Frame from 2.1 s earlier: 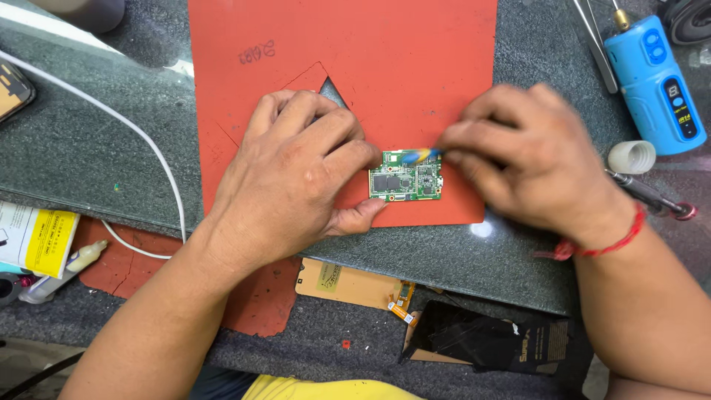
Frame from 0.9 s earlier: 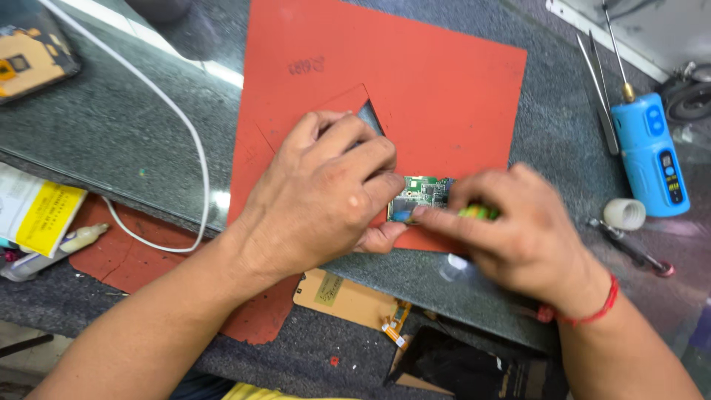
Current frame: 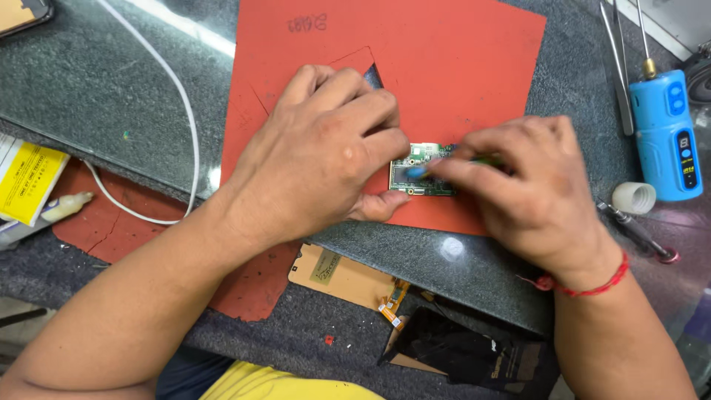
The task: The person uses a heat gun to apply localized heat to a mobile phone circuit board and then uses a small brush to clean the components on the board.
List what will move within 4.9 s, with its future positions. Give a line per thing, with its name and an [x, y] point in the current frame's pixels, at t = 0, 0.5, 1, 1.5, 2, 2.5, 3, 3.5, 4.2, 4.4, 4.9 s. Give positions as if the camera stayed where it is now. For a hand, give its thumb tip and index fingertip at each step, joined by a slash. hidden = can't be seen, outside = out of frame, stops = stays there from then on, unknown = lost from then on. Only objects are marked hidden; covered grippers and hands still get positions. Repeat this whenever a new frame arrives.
small yellow-green brush with blue head: [444, 169] [432, 184] [431, 188] [439, 180] [443, 184] [446, 184] [446, 182] [455, 165] [439, 161] [436, 176] [441, 183]
right hand: [464, 179]/[436, 166] [446, 187]/[425, 176] [448, 189]/[423, 185] [447, 187]/[428, 182] [454, 190]/[430, 184] [458, 186]/[441, 183] [455, 183]/[442, 182] [453, 181]/[442, 177] [442, 176]/[421, 176] [450, 180]/[433, 178] [446, 176]/[435, 178]

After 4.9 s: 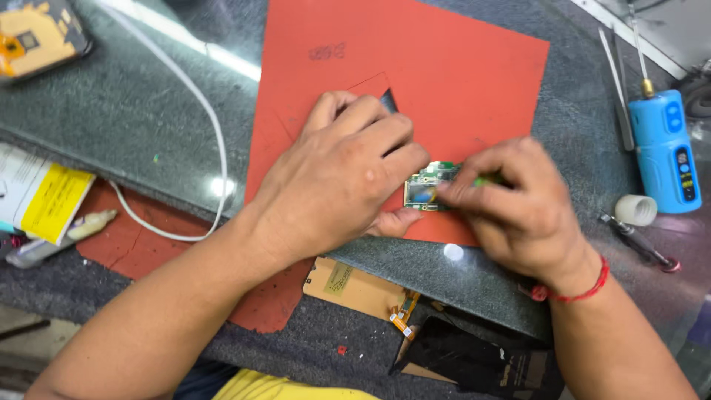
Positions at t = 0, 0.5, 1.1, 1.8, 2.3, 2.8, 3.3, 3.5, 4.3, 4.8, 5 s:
small yellow-green brush with blue head: [451, 189] [437, 200] [457, 170] [437, 191] [448, 173] [453, 180] [455, 177] [455, 183] [442, 177] [440, 181] [436, 184]
left hand: [409, 220]/[412, 161] [407, 232]/[414, 169] [401, 224]/[410, 168] [402, 219]/[416, 160] [404, 220]/[418, 162] [399, 218]/[409, 165] [402, 212]/[410, 164] [406, 210]/[414, 163] [408, 220]/[414, 163] [406, 217]/[418, 156] [407, 207]/[419, 148]
right hand: [456, 182]/[446, 184] [444, 197]/[437, 197] [458, 187]/[440, 182] [451, 190]/[438, 192] [457, 180]/[443, 180] [455, 191]/[445, 189] [455, 187]/[441, 183] [460, 191]/[445, 188] [445, 188]/[430, 183] [450, 185]/[436, 181] [451, 182]/[436, 177]

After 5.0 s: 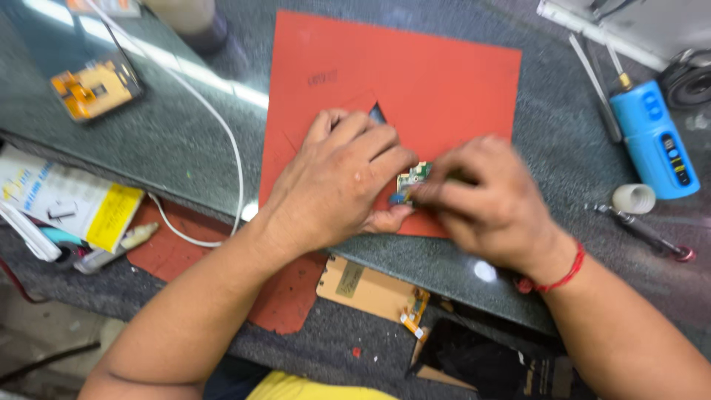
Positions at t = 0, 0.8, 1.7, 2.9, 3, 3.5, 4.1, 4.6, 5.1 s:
small yellow-green brush with blue head: [429, 189] [442, 191] [444, 185] [452, 193] [433, 190] [428, 190] [442, 184] [446, 178] [444, 175]
left hand: [405, 213]/[409, 158] [409, 213]/[409, 164] [408, 216]/[400, 171] [406, 216]/[401, 171] [407, 217]/[403, 170] [404, 213]/[411, 155] [404, 213]/[403, 160] stops
right hand: [444, 187]/[427, 183] [456, 188]/[446, 183] [443, 193]/[437, 195] [449, 204]/[441, 199] [446, 200]/[433, 195] [444, 195]/[431, 189] [458, 194]/[439, 190] [459, 187]/[441, 187] [450, 194]/[434, 190]

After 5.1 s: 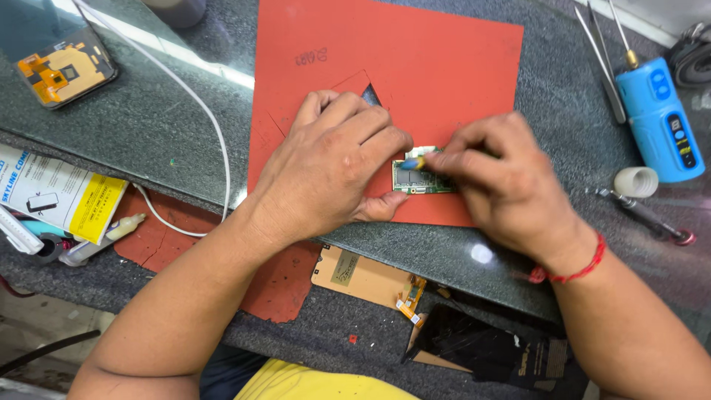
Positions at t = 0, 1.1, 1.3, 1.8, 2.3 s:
small yellow-green brush with blue head: [440, 159] [434, 177] [445, 161] [473, 131] [500, 114]
left hand: [399, 205]/[400, 147] [398, 204]/[397, 147] [398, 203]/[397, 151] [400, 205]/[400, 151] [402, 201]/[398, 162]
right hand: [446, 179]/[429, 174] [444, 180]/[429, 179] [448, 179]/[432, 176] [476, 148]/[466, 141] [502, 117]/[499, 103]

